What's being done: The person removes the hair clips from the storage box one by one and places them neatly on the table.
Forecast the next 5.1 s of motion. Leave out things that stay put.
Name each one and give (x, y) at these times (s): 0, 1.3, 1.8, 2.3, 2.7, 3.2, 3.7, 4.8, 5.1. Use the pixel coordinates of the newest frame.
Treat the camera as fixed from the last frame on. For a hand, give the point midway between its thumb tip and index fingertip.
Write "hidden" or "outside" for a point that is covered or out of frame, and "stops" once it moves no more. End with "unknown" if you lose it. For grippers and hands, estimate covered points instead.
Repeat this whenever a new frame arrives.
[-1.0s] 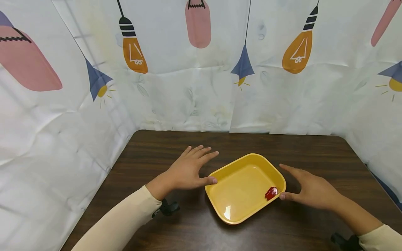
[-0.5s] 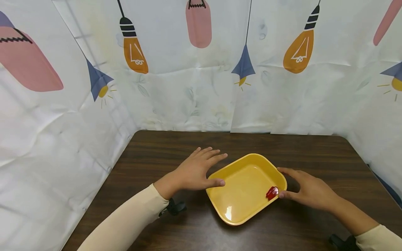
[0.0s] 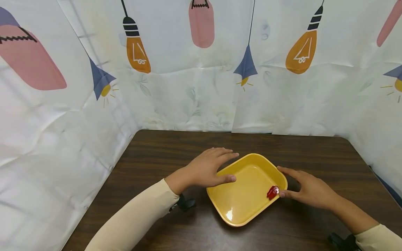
left hand: (232, 168) (256, 173) (264, 180) (266, 186) (267, 192) (269, 196) stops

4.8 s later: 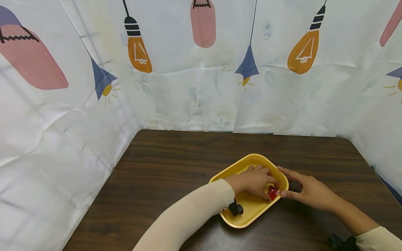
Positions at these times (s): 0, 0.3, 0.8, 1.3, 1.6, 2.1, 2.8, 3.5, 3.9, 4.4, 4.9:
red snap hair clip: hidden hidden (271, 192) (268, 186) (265, 180) (261, 173) (247, 164) (231, 159) (221, 161) (213, 160) (208, 161)
left hand: (270, 199) (270, 198) (270, 199) (264, 190) (261, 184) (256, 177) (242, 168) (225, 161) (216, 163) (208, 163) (202, 163)

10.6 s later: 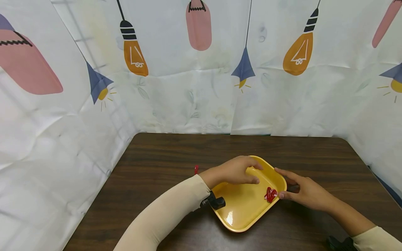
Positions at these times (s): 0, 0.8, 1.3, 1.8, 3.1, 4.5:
left hand: (256, 177) (264, 191) (269, 197) (269, 200) (269, 201) (266, 193)

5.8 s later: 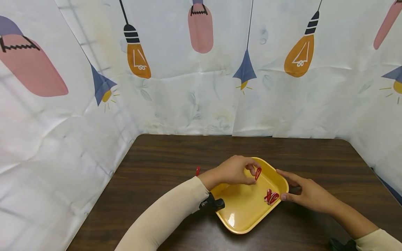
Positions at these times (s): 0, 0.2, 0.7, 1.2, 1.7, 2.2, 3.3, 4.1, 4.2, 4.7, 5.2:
red snap hair clip: (258, 174) (254, 170) (241, 163) (231, 163) (222, 163) (215, 165) (201, 167) (195, 169) stops
left hand: (253, 177) (250, 174) (237, 167) (226, 166) (217, 166) (209, 167) (195, 169) (189, 171) stops

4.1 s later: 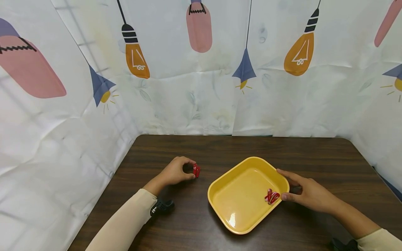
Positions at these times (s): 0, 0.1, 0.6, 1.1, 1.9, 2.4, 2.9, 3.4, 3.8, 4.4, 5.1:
left hand: (189, 171) (188, 172) (188, 174) (188, 174) (188, 174) (190, 168) (200, 166) (209, 167) (216, 167) (235, 169) (251, 175)

